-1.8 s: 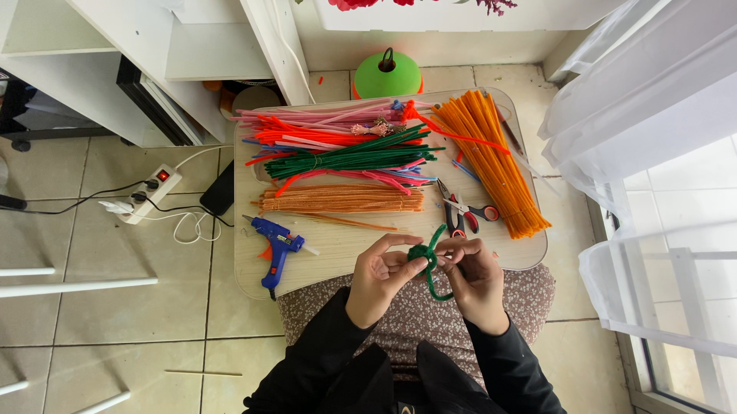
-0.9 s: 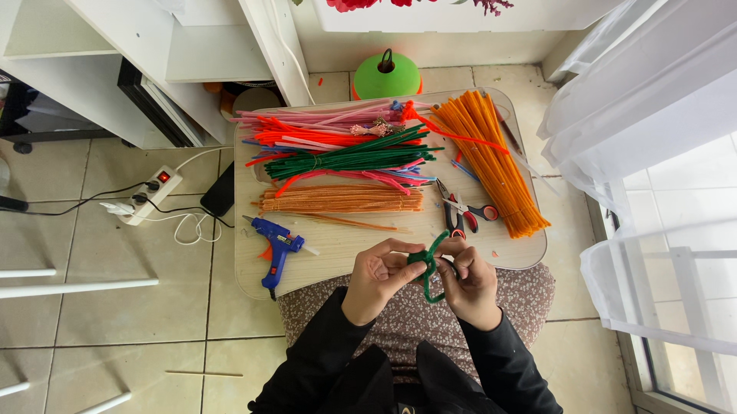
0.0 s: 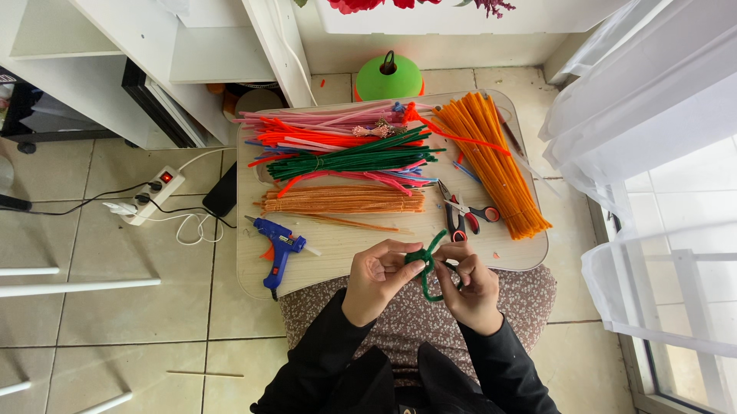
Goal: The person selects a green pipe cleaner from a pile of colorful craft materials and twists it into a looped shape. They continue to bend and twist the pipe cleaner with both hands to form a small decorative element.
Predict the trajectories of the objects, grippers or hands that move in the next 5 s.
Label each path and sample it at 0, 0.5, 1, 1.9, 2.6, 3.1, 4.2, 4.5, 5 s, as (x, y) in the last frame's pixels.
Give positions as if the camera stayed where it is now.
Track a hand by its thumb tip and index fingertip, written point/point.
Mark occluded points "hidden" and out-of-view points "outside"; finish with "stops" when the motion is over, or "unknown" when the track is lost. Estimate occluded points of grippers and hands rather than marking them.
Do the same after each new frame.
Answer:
twisted green pipe cleaner: (423, 259) (424, 260) (417, 255) (424, 258) (426, 258) (421, 253) (429, 244) (420, 239) (414, 237)
left hand: (427, 266)/(426, 244) (431, 270)/(430, 248) (419, 263)/(419, 241) (431, 270)/(424, 248) (436, 270)/(431, 256) (427, 261)/(425, 248) (435, 255)/(431, 231) (426, 249)/(420, 224) (417, 236)/(414, 222)
right hand: (433, 261)/(462, 287) (435, 259)/(464, 275) (425, 250)/(423, 252) (440, 192)/(434, 190) (449, 193)/(447, 189) (446, 188)/(443, 182) (457, 175)/(470, 161) (459, 177)/(457, 158) (422, 248)/(426, 244)

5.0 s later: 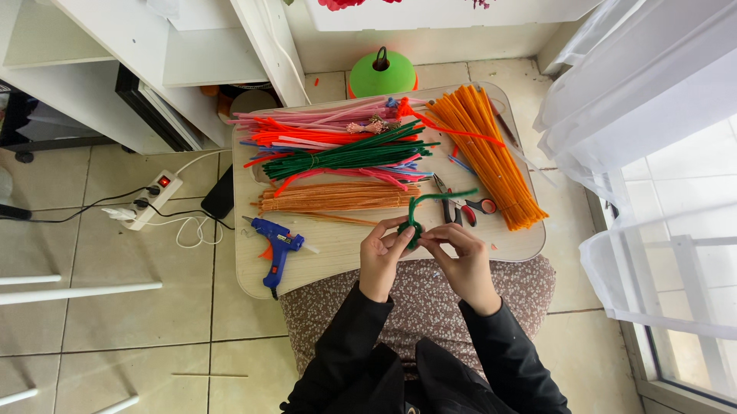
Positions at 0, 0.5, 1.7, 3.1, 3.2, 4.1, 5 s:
twisted green pipe cleaner: (411, 231) (410, 232) (401, 234) (421, 256) (420, 257) (411, 243) (411, 245)
left hand: (414, 230)/(411, 216) (413, 233)/(409, 222) (397, 234)/(397, 223) (429, 259)/(424, 256) (428, 259)/(425, 255) (407, 243)/(409, 236) (406, 244)/(408, 238)
right hand: (420, 242)/(423, 237) (420, 239)/(424, 235) (420, 235)/(419, 232) (413, 239)/(406, 239) (412, 237)/(406, 234) (415, 250)/(419, 242) (413, 252)/(416, 251)

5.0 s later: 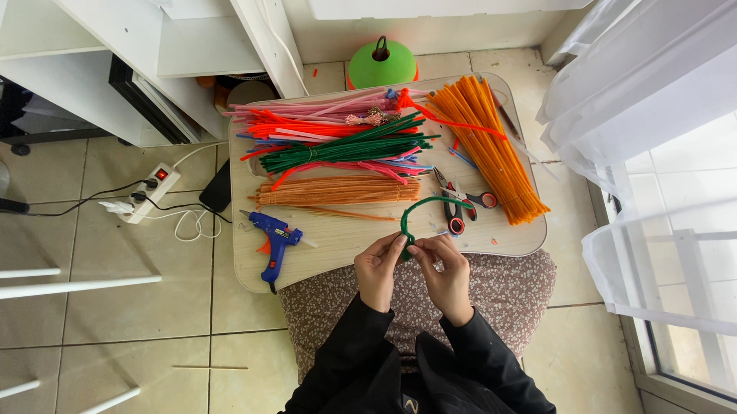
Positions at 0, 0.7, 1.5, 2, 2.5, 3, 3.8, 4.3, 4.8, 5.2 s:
twisted green pipe cleaner: (408, 240) (408, 237) (412, 244) (409, 245) (407, 244) (402, 237) (412, 240) (417, 241) (424, 251) (423, 254)
left hand: (402, 239)/(404, 233) (406, 236)/(405, 229) (409, 241)/(413, 236) (422, 256)/(417, 248) (406, 244)/(411, 237) (403, 239)/(405, 232) (409, 239)/(412, 234) (423, 248)/(419, 239) (424, 252)/(427, 253) (424, 254)/(426, 256)
right hand: (410, 247)/(413, 247) (415, 243)/(414, 239) (401, 225)/(406, 215) (409, 226)/(420, 225) (404, 223)/(414, 219) (411, 237)/(419, 241) (439, 242)/(447, 250) (428, 258)/(439, 265) (428, 242)/(440, 236) (418, 242)/(433, 238)

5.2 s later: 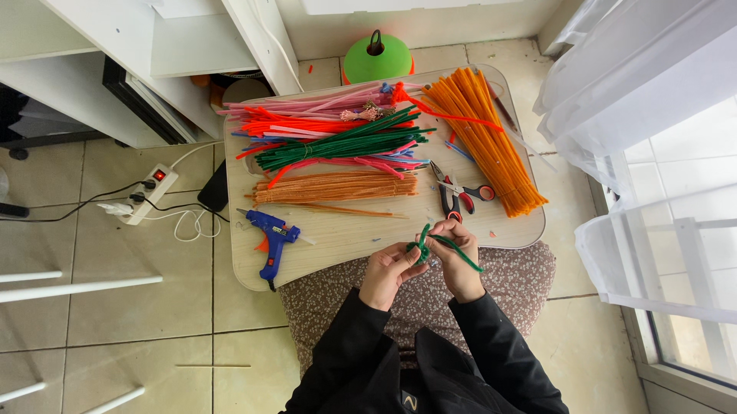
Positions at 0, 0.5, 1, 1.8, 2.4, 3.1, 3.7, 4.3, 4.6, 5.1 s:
twisted green pipe cleaner: (420, 248) (420, 247) (413, 243) (415, 242) (417, 232) (408, 227) (397, 225) (402, 231) (407, 230) (399, 230)
left hand: (421, 249)/(423, 250) (426, 250)/(423, 245) (411, 244)/(412, 236) (414, 242)/(413, 234) (417, 241)/(414, 229) (410, 229)/(403, 224) (393, 227)/(389, 219) (401, 231)/(397, 226) (401, 229)/(402, 222) (408, 237)/(402, 229)
right hand: (415, 236)/(430, 232) (447, 216)/(440, 206) (453, 233)/(461, 219) (434, 241)/(424, 240) (422, 243)/(419, 235) (450, 235)/(446, 237) (437, 258)/(437, 256) (411, 242)/(411, 241) (417, 236)/(416, 231) (421, 250)/(429, 226)

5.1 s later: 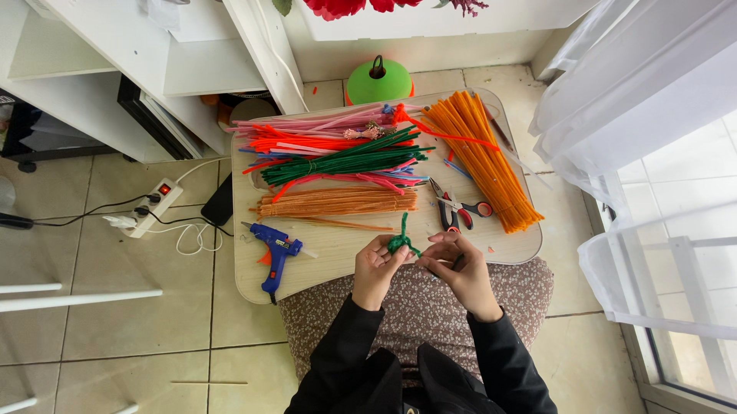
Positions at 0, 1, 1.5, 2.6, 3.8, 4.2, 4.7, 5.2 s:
twisted green pipe cleaner: (401, 243) (416, 245) (417, 245) (423, 255) (428, 258) (431, 257) (419, 250) (421, 252)
left hand: (409, 250)/(404, 242) (417, 249)/(412, 242) (417, 246)/(412, 237) (417, 251)/(417, 247) (423, 254)/(421, 246) (430, 254)/(426, 244) (418, 253)/(412, 242) (420, 250)/(414, 241)
right hand: (421, 262)/(429, 239) (441, 250)/(428, 248) (429, 252)/(428, 251) (465, 247)/(443, 216) (439, 253)/(433, 257) (436, 251)/(445, 254) (425, 249)/(422, 248) (460, 238)/(456, 237)

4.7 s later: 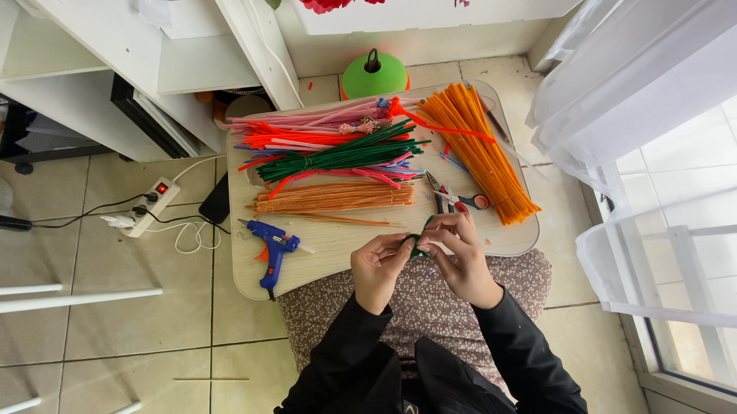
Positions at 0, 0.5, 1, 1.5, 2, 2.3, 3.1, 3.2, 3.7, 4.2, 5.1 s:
twisted green pipe cleaner: (416, 244) (417, 245) (426, 255) (430, 254) (432, 257) (417, 247) (422, 253) (424, 254) stops
left hand: (415, 246)/(409, 236) (417, 244)/(411, 235) (429, 252)/(423, 252) (432, 253)/(427, 245) (440, 267)/(433, 250) (421, 252)/(415, 240) (420, 250)/(417, 241) (422, 253)/(421, 243) (430, 260)/(430, 249) (425, 259)/(425, 248) (423, 258)/(421, 245)
right hand: (421, 243)/(418, 241) (456, 231)/(452, 230) (460, 197)/(460, 194) (463, 194)/(464, 189) (457, 198)/(459, 195) (481, 213)/(479, 210) (456, 245)/(444, 244) (448, 249)/(436, 246) (438, 257)/(451, 266) (432, 256)/(449, 263) (432, 259)/(441, 256)

